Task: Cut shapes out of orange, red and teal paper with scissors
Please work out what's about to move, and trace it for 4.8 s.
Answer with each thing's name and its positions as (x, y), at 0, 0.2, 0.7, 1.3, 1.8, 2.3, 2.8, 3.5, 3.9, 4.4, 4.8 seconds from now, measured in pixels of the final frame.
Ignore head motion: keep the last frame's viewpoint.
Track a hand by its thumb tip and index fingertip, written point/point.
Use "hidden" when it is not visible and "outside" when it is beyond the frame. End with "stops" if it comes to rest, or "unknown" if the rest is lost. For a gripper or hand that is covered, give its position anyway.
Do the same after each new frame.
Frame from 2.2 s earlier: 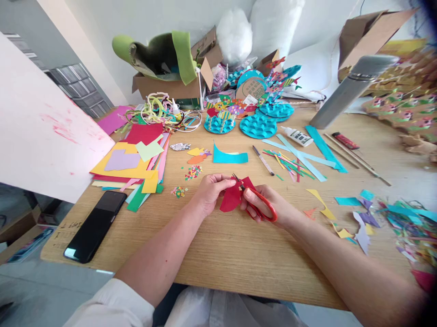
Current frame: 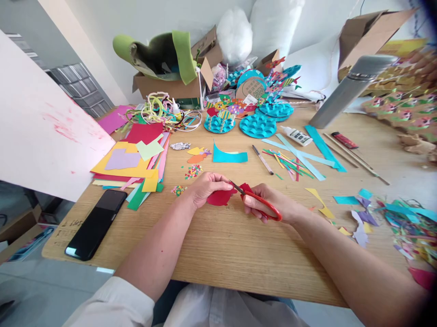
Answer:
red-handled scissors: (255, 199) (256, 195) (257, 189) (255, 190) (252, 193) stops
red paper piece: (224, 194) (225, 190) (230, 172) (230, 171) (225, 175) (224, 177) (224, 178) (224, 177) stops
left hand: (235, 187)/(232, 188) (235, 184)/(234, 188) (224, 172)/(223, 172) (232, 176)/(231, 175) (236, 176)/(233, 176) (237, 178)/(233, 178) (237, 178)/(234, 179) stops
right hand: (238, 203)/(250, 213) (242, 190)/(250, 207) (243, 180)/(247, 201) (243, 179)/(244, 201) (237, 186)/(242, 205) (233, 192)/(241, 206) (234, 192)/(242, 207) (236, 188)/(243, 207) (235, 191)/(244, 206) (235, 191)/(244, 206) (238, 186)/(243, 207)

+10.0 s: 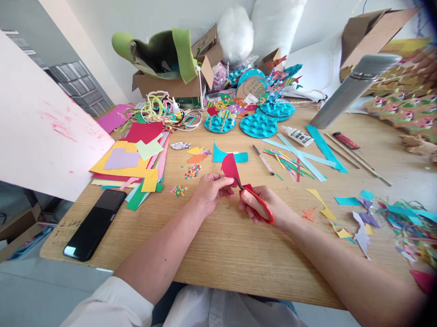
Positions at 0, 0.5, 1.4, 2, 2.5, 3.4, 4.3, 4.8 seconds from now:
right hand: (234, 195)/(243, 209) (235, 195)/(243, 209) (237, 192)/(243, 209) (242, 188)/(243, 210) (243, 186)/(241, 210) (241, 188)/(241, 209) (238, 192)/(243, 209) (235, 195)/(244, 208)

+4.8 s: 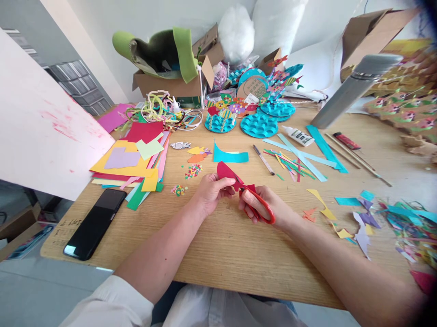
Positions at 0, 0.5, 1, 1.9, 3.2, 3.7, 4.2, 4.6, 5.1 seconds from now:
left hand: (238, 180)/(234, 183) (237, 180)/(233, 182) (238, 180)/(235, 184) (237, 179)/(233, 181) (237, 180)/(234, 182) (237, 181)/(235, 183) (237, 181)/(234, 183) (237, 181)/(234, 182) (233, 172)/(228, 175)
right hand: (236, 194)/(244, 208) (235, 196)/(243, 208) (235, 196)/(243, 208) (237, 193)/(244, 207) (238, 192)/(243, 207) (243, 188)/(241, 210) (242, 189)/(243, 209) (238, 192)/(244, 210) (236, 197)/(243, 211)

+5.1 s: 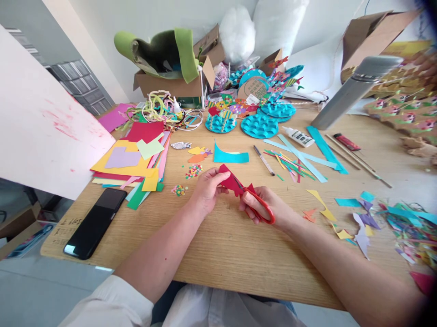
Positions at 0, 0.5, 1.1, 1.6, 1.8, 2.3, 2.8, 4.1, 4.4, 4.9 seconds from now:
red paper piece: (231, 179) (237, 179) (237, 181) (237, 182) (238, 183) stops
left hand: (234, 172)/(228, 175) (235, 178)/(227, 174) (239, 178)/(237, 177) (240, 178)/(234, 178) (238, 179)/(234, 180) (238, 179)/(234, 183) stops
right hand: (236, 197)/(243, 211) (251, 181)/(241, 205) (243, 186)/(242, 207) (244, 188)/(241, 207) (244, 188)/(242, 208) (248, 186)/(241, 210) (247, 186)/(241, 210) (243, 186)/(241, 210) stops

